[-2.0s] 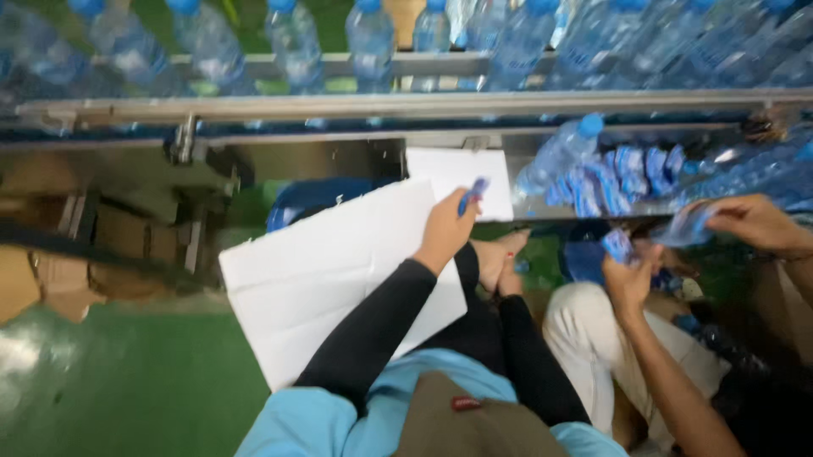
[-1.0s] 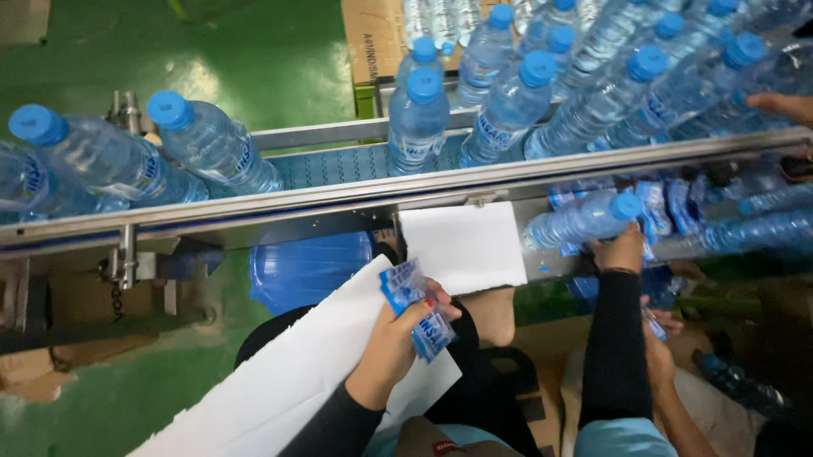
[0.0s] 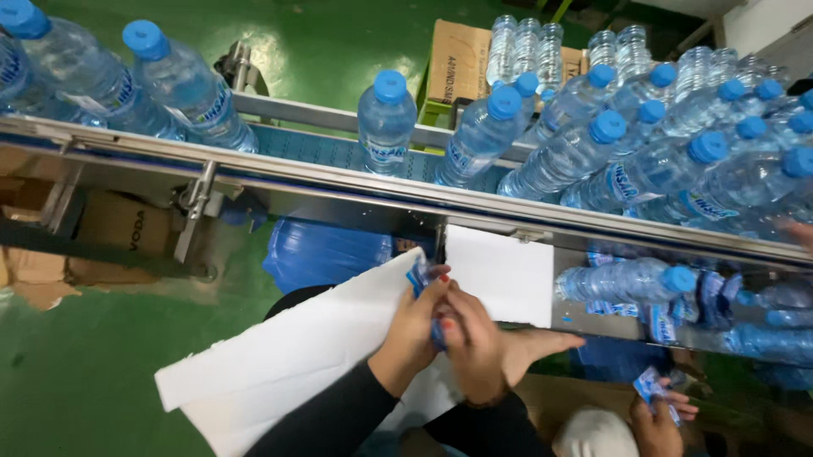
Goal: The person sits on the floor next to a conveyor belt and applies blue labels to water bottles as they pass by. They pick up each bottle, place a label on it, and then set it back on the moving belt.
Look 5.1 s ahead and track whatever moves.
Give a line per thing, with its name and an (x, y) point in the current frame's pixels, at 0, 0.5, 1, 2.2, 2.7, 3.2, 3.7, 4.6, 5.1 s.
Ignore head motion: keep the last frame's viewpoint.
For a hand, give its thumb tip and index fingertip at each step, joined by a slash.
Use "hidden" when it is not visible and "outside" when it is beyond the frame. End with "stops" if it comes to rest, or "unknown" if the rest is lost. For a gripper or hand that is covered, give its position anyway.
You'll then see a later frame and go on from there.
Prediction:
stack of blue labels: (428, 298) (423, 295) (402, 289) (297, 270) (295, 261) (295, 262) (299, 263) (308, 256) (305, 263)
blue sleeve label: hidden hidden (446, 287) (145, 245) outside outside outside hidden hidden
blue sleeve label: hidden hidden hidden hidden hidden hidden (169, 291) (10, 158) (10, 158)
left hand: (445, 290)/(449, 278) (416, 279)/(429, 255) (398, 274)/(420, 254) (299, 254)/(321, 239) (295, 245)/(306, 231) (303, 242)/(311, 233) (316, 249)/(318, 245) (306, 237)/(320, 227) (316, 244)/(325, 236)
right hand: (496, 330)/(461, 300) (464, 342)/(462, 330) (508, 308)/(510, 287) (403, 193)/(406, 186) (218, 108)/(235, 47) (244, 203)/(263, 161) (351, 272)/(351, 265) (292, 180)/(340, 106) (394, 249)/(391, 249)

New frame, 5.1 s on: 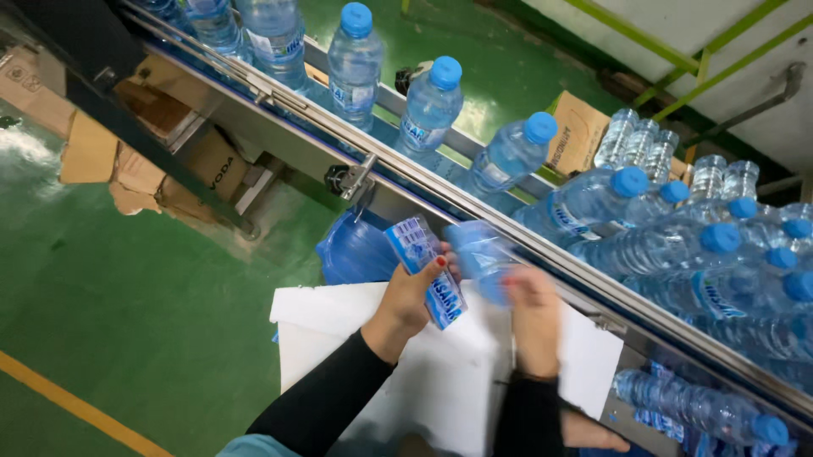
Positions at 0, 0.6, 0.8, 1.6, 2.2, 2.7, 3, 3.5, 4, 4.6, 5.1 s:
stack of blue labels: (426, 270) (435, 270) (435, 271) (437, 267) (427, 268) (433, 268) (432, 270) (431, 275) (423, 273) (446, 282) (442, 283)
blue sleeve label: (480, 255) (686, 163) (656, 166) (496, 133) (418, 123) (418, 123) (418, 123) hidden hidden hidden hidden
blue sleeve label: hidden hidden hidden hidden (443, 264) (659, 204) (736, 216) outside (678, 208) (461, 12) (461, 12)
blue sleeve label: hidden hidden hidden hidden hidden hidden hidden hidden hidden (489, 305) (570, 165)
left hand: (448, 258)/(449, 252) (445, 265)/(455, 252) (447, 262)/(457, 251) (447, 254)/(456, 245) (451, 263)/(446, 259) (442, 262)/(447, 250) (444, 263)/(447, 252) (443, 271)/(441, 261) (433, 268)/(438, 255) (468, 291)/(463, 279) (457, 279)/(459, 274)
right hand: (513, 288)/(511, 287) (735, 192)/(738, 202) (693, 184)/(688, 209) (494, 166)/(567, 127) (448, 297)/(466, 270) (683, 218)/(673, 209) (602, 306)/(594, 306) (708, 260)/(736, 253) (544, 211)/(631, 190) (495, 318)/(496, 311) (554, 179)/(595, 177)

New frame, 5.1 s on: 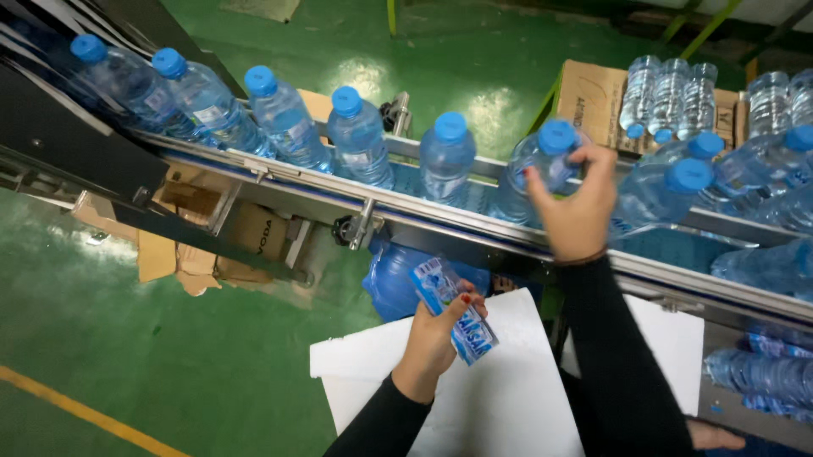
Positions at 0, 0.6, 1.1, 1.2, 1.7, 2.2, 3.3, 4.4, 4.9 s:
stack of blue labels: (453, 308) (448, 307) (473, 325) (472, 324) (474, 325) (468, 326) (458, 319) stops
blue sleeve label: (541, 165) (410, 173) (410, 173) (410, 173) (410, 173) (410, 173) hidden hidden hidden
blue sleeve label: hidden hidden hidden hidden (495, 328) (486, 331) (460, 330) (462, 323) (464, 325)
left hand: (467, 301)/(470, 295) (456, 302)/(464, 285) (501, 330)/(498, 323) (498, 325)/(494, 317) (497, 328)/(496, 309) (491, 332)/(485, 314) (477, 320)/(474, 309) (474, 313)/(473, 300) (474, 313)/(474, 302)
right hand: (536, 179)/(575, 168) (465, 244)/(520, 179) (507, 362)/(509, 327) (524, 388)/(514, 334) (506, 350)/(518, 339) (498, 342)/(501, 337) (496, 341)/(491, 337) (497, 338)/(498, 333) (497, 338)/(497, 333)

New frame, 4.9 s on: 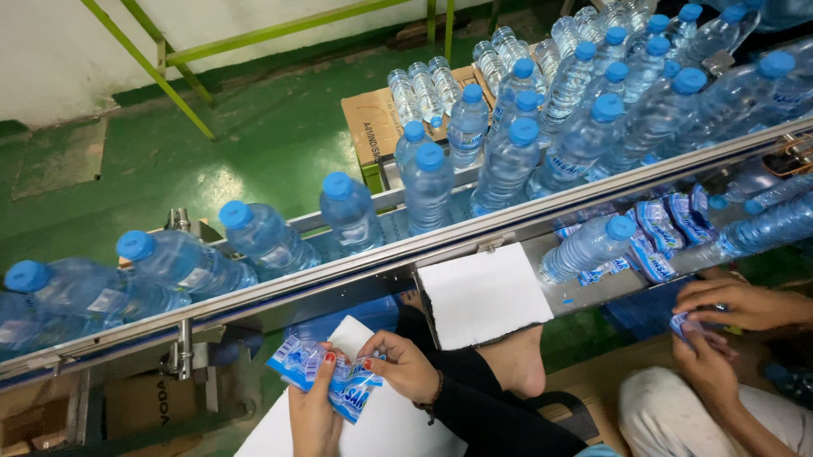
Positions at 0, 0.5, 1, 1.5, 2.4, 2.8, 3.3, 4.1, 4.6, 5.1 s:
stack of blue labels: (324, 376) (326, 377) (325, 367) (313, 363) (311, 369) (317, 365) (272, 416) outside outside outside
blue sleeve label: (356, 369) (362, 370) (379, 201) (275, 245) (38, 337) (38, 337) hidden hidden hidden hidden
blue sleeve label: hidden hidden hidden hidden (31, 288) (23, 290) outside outside outside outside
left hand: (330, 363)/(330, 352) (336, 366)/(334, 354) (325, 354)/(329, 338) (314, 343)/(324, 336) (307, 353)/(316, 341) (314, 346)/(321, 336) (264, 401)/(280, 380) outside/(199, 439) outside outside
right hand: (366, 369)/(364, 365) (368, 370)/(369, 366) (392, 215)/(393, 214) (269, 266)/(287, 195) (234, 199)/(239, 207) (208, 191)/(222, 202) (118, 246)/(134, 249) (35, 314)/outside (2, 393)/outside (121, 360)/(102, 308)

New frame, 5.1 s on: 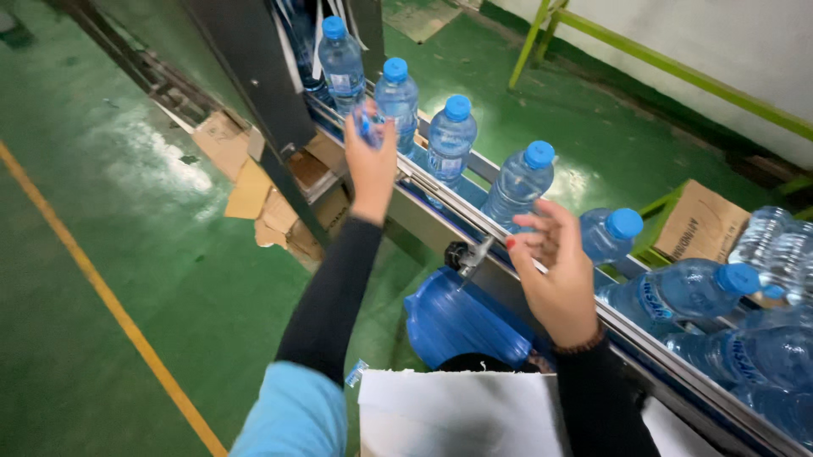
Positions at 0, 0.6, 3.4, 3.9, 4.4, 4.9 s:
stack of blue labels: (368, 127) (430, 239) (422, 359) outside outside outside
blue sleeve label: hidden (449, 243) outside outside (720, 320) outside
clear water bottle with blue cap: hidden hidden (493, 426) outside outside outside
left hand: (392, 128)/(377, 121) (443, 222)/(443, 217) outside outside outside outside
right hand: (514, 252)/(543, 210) (462, 240)/(459, 239) outside outside (666, 314)/(770, 296) outside

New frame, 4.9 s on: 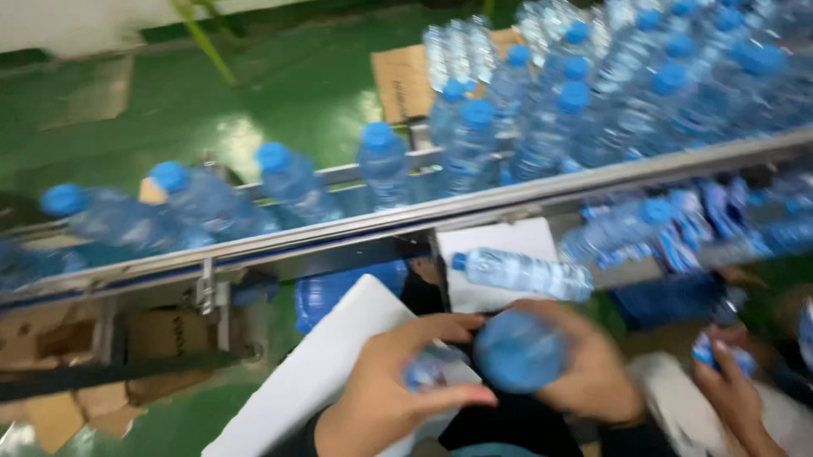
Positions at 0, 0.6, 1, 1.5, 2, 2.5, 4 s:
stack of blue labels: (432, 369) (453, 345) (407, 307) (392, 304) (406, 294) (408, 272) (433, 293)
blue sleeve label: hidden hidden (447, 299) (504, 227) (422, 172) (362, 193) hidden
blue sleeve label: hidden hidden hidden hidden hidden (446, 281) (524, 215)
clear water bottle with blue cap: (521, 350) (699, 222) hidden hidden hidden hidden hidden
left hand: (483, 399)/(469, 343) (454, 325)/(459, 320) (420, 291)/(419, 287) (392, 291)/(401, 276) (398, 273)/(411, 265) (435, 256)/(434, 264) (435, 274)/(443, 267)
right hand: (526, 378)/(530, 316) (710, 242)/(733, 194) (450, 311)/(451, 299) (545, 221)/(534, 230) (407, 193)/(452, 138) (451, 295)/(453, 269) (555, 215)/(550, 219)

